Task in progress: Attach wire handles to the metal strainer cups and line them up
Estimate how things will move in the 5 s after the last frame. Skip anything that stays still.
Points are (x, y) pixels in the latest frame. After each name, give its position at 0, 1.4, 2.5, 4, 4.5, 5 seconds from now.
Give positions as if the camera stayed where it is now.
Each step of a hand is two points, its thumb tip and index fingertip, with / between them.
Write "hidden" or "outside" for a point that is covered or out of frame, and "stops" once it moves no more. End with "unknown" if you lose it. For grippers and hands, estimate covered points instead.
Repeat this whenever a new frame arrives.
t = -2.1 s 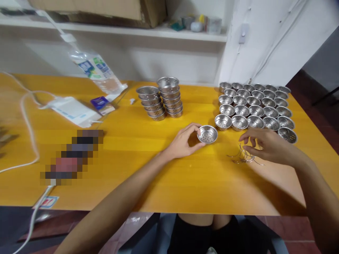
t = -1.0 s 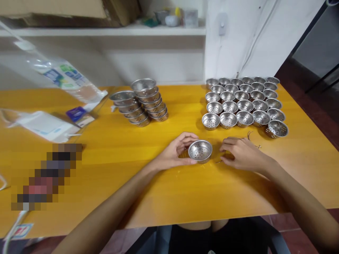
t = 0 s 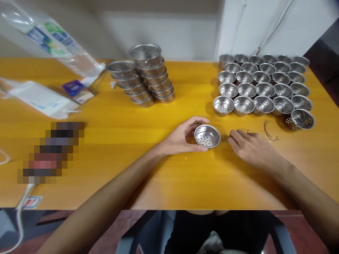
perforated steel strainer cup: (207, 137) (211, 149) (210, 146) (208, 147) (210, 146) (209, 151)
curved wire handle: (225, 137) (223, 135) (214, 143) (217, 144) (218, 147) hidden
left hand: (207, 153)/(209, 124) (216, 165)/(217, 140) (217, 162)/(218, 143) (211, 163)/(214, 139) (212, 163)/(220, 132) (210, 165)/(223, 148)
right hand: (238, 140)/(236, 144) (227, 136)/(222, 140) (217, 148)/(212, 149) unknown

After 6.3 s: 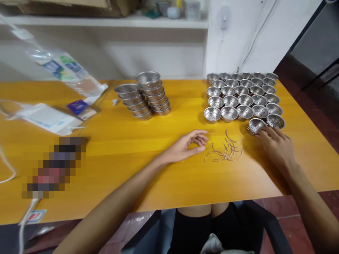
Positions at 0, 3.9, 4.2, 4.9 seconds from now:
perforated steel strainer cup: (128, 90) (195, 131) (196, 132) (197, 136)
left hand: (205, 149)/(208, 134) (195, 141)/(191, 131) (197, 143)/(193, 131) (203, 148)/(198, 126)

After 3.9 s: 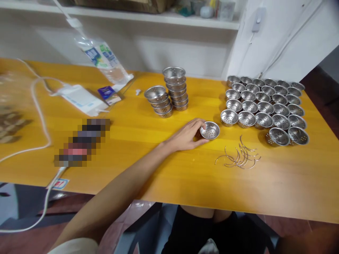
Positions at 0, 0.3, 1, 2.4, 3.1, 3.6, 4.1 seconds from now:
perforated steel strainer cup: (210, 131) (211, 132) (211, 136) (219, 142) (222, 145) (225, 151) (223, 148)
curved wire handle: hidden hidden (241, 142) (227, 141) stops
left hand: (208, 141)/(205, 130) (210, 143)/(207, 131) (215, 149)/(213, 126) (218, 155)/(216, 133) (219, 158)/(218, 134) (221, 165)/(222, 144) (220, 162)/(219, 140)

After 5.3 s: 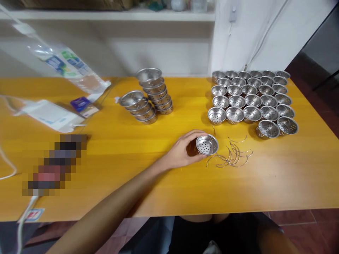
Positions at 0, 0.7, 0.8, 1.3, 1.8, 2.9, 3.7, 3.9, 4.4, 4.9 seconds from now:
perforated steel strainer cup: (207, 145) (207, 145) (207, 146) (199, 140) (199, 140) (201, 144) stops
curved wire handle: (214, 132) (221, 141) (221, 141) (219, 141) (218, 140) (214, 136) (213, 135) (211, 136) (209, 138) (210, 138)
left hand: (208, 156)/(210, 137) (207, 156)/(210, 138) (208, 156)/(210, 138) (207, 153)/(204, 131) (207, 152)/(203, 132) (209, 158)/(203, 132) (208, 158)/(205, 139) (209, 158)/(207, 139) (208, 159)/(205, 140) (207, 158)/(201, 137)

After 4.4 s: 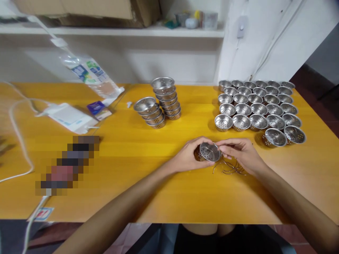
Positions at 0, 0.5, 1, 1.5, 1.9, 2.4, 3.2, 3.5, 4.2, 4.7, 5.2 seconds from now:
perforated steel strainer cup: (209, 152) (209, 151) (209, 151) (209, 154) (211, 159) (209, 159) (208, 160) (210, 153) (220, 132) (256, 135) (257, 136)
curved wire handle: (217, 145) (218, 145) (219, 143) (224, 145) (215, 154) hidden hidden hidden hidden hidden hidden
left hand: (215, 165)/(213, 146) (215, 165)/(208, 143) (214, 163)/(209, 144) (213, 171)/(214, 150) (216, 175)/(215, 158) (215, 175)/(215, 158) (214, 175)/(214, 159) (216, 167)/(216, 146) (224, 143)/(235, 126) (259, 144)/(269, 126) (235, 128)/(238, 111)
right hand: (219, 150)/(216, 146) (221, 150)/(218, 146) (222, 148)/(219, 144) (222, 147)/(222, 149) (214, 158)/(220, 162) (211, 162)/(220, 164) (210, 165)/(219, 165) (217, 153)/(215, 144) (234, 154)/(232, 156) (221, 180)/(227, 184) (219, 172)/(223, 176)

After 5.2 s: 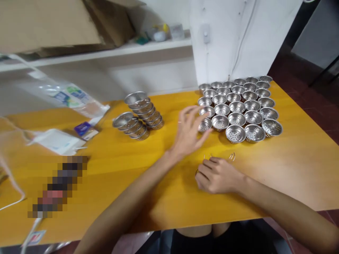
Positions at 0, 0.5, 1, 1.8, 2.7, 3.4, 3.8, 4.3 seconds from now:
perforated steel strainer cup: (123, 121) (125, 121) (153, 131) (185, 145) (197, 162) (201, 168) (201, 169) (193, 160)
curved wire handle: hidden hidden hidden (215, 154) (204, 148) (209, 148) (208, 152) (197, 153)
left hand: (209, 130)/(208, 114) (130, 123)/(128, 125) (159, 140)/(149, 142) (190, 155)/(180, 141) (199, 176)/(197, 152) (203, 185)/(201, 156) (204, 184)/(202, 159) (194, 172)/(196, 156)
right hand: (197, 176)/(203, 179) (213, 164)/(210, 160) (219, 159)/(215, 154) (222, 155)/(219, 157) (205, 145)/(202, 145) (207, 142)/(206, 143) (206, 143)/(205, 144) (198, 150)/(193, 152)

